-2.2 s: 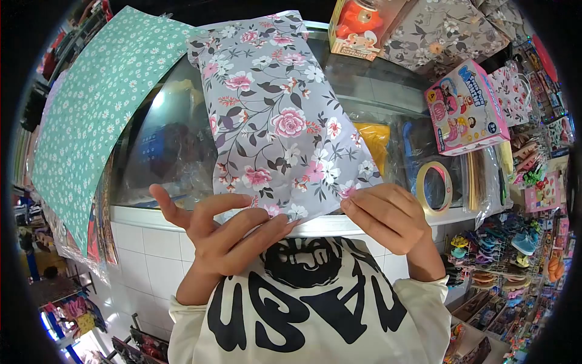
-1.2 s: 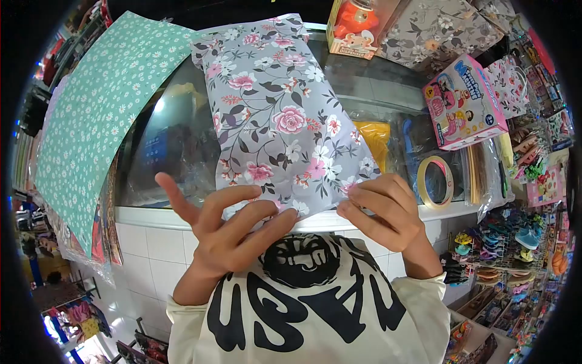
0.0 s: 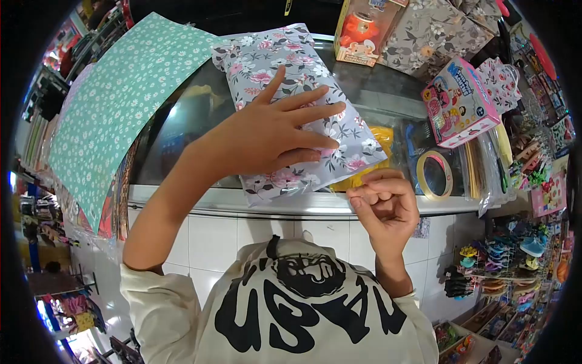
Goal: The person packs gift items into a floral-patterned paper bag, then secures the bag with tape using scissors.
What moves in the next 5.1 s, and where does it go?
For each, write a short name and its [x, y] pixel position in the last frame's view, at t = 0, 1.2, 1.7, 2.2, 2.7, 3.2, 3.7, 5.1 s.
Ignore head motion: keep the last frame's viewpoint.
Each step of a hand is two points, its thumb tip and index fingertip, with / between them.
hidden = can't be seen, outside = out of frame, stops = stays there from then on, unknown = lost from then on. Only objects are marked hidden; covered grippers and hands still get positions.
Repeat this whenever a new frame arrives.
grey floral paper gift bag: [287, 107] [285, 113] [285, 113] [285, 111] [285, 112] [285, 109] [275, 110] [290, 114]
left hand: [308, 157]/[326, 148] [274, 182]/[314, 178] [273, 182]/[314, 180] [275, 186]/[314, 182] [275, 185]/[311, 183] [268, 178]/[304, 172] [299, 196]/[326, 170] [274, 194]/[286, 163]
right hand: [354, 203]/[370, 185] [341, 223]/[358, 221] [349, 214]/[368, 204] [356, 199]/[378, 186] [379, 192]/[406, 181] [412, 196]/[436, 188] [417, 213]/[443, 200] [349, 180]/[363, 159]

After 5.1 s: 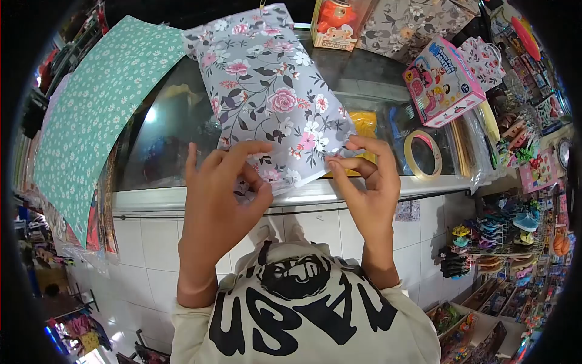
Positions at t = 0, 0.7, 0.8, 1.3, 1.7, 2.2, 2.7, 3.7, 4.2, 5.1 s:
grey floral paper gift bag: [269, 100] [276, 101] [274, 93] [267, 6] outside [298, 119] [285, 108] [305, 110] [288, 113] [284, 99]
left hand: [259, 186]/[268, 151] [265, 187]/[271, 159] [261, 181]/[268, 166] unknown
right hand: [336, 164]/[349, 141] [418, 176]/[437, 167] [441, 181]/[461, 174] [471, 70]/[470, 29] [387, 10]/[381, 24] [439, 266]/[443, 237] [426, 219]/[431, 194] [415, 160]/[404, 149] [380, 152]/[365, 138] [368, 146]/[368, 140]

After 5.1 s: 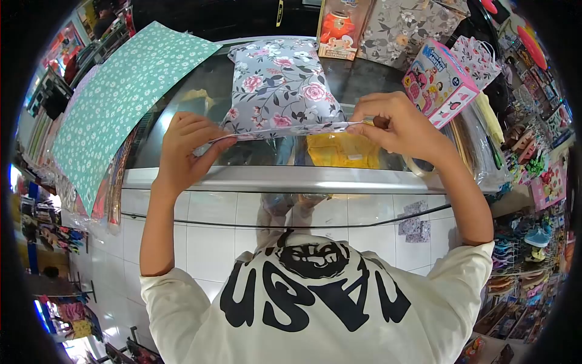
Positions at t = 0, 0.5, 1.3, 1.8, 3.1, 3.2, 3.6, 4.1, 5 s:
grey floral paper gift bag: [280, 91] [282, 95] [288, 105] [286, 109] stops
left hand: [227, 144]/[224, 135] [238, 145]/[234, 139] [268, 169]/[276, 157] [278, 191]/[281, 165] [259, 196]/[234, 149] [255, 185]/[234, 138] [257, 166]/[262, 115] [258, 167]/[267, 126] [257, 160]/[256, 112]
right hand: [356, 132]/[357, 128] [354, 131]/[356, 130] [352, 158]/[350, 148] [387, 166]/[368, 147] [332, 152]/[342, 135] [333, 153]/[346, 133] [329, 157]/[353, 131] [322, 160]/[333, 137] [319, 161]/[323, 134]

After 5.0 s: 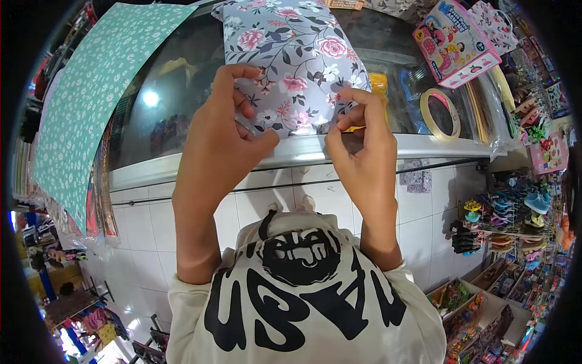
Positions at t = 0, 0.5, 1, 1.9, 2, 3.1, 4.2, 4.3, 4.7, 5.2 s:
grey floral paper gift bag: [291, 66] [290, 67] [286, 63] [284, 44] [291, 27] outside [385, 352] [385, 350] [385, 349] [384, 342]
left hand: [264, 134]/[256, 75] [259, 137]/[255, 83] [226, 146]/[229, 121] [187, 129]/[175, 113] [166, 72]/[112, 62] [388, 353]/[387, 340] [383, 343]/[390, 336] [379, 341]/[387, 335] [378, 338]/[384, 333] [374, 334]/[381, 326]
right hand: [338, 128]/[343, 96] [336, 128]/[340, 95] [362, 122]/[353, 101] [410, 104]/[421, 93] [466, 100]/[489, 94] [435, 353]/[470, 336] [404, 336]/[410, 332] [407, 334]/[412, 331] [410, 331]/[415, 328] [406, 329]/[409, 326]

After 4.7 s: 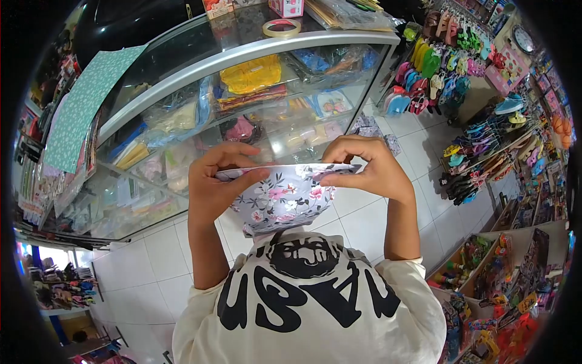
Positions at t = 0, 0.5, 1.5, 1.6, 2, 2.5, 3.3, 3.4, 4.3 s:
grey floral paper gift bag: [286, 196] [287, 193] [298, 190] [299, 194] [296, 202] [289, 204] [288, 205] [290, 207] [298, 200]
left hand: [265, 176]/[255, 153] [263, 177]/[264, 162] [269, 167]/[272, 158] [270, 170]/[274, 161] [266, 179]/[270, 172] [266, 181]/[273, 175] [261, 179]/[263, 173] [261, 180]/[263, 174] [263, 190]/[265, 167]
right hand: [326, 177]/[331, 171] [321, 180]/[326, 177] [336, 166]/[332, 156] [339, 168]/[334, 159] [340, 183]/[339, 169] [327, 182]/[340, 177] [335, 185]/[332, 167] [337, 187]/[333, 169] [341, 180]/[334, 156]

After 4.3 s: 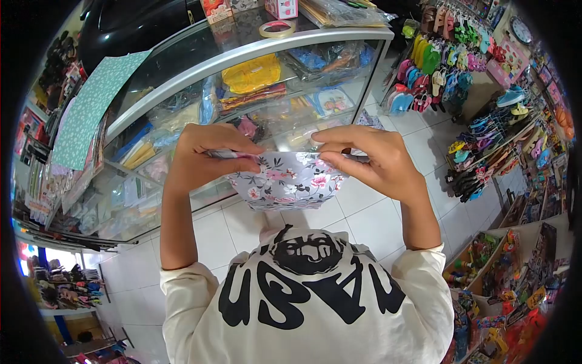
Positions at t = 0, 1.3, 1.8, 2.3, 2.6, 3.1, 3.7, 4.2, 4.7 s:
grey floral paper gift bag: [287, 180] [280, 178] [275, 188] [283, 190] [293, 182] [281, 165] [224, 125] [182, 102] [177, 111]
left hand: [255, 172]/[257, 151] [276, 156]/[278, 140] [269, 171]/[273, 157] [276, 176]/[282, 145] [278, 164]/[283, 144] [256, 141]/[257, 112] [206, 105]/[206, 77] [155, 101]/[157, 70] [174, 104]/[177, 97]
right hand: [328, 159]/[319, 135] [311, 154]/[306, 140] [295, 161]/[297, 152] [299, 168]/[302, 159] [309, 153]/[308, 145] [285, 137]/[287, 134] [217, 102]/[226, 98] [194, 79]/[197, 79] [196, 86]/[192, 67]

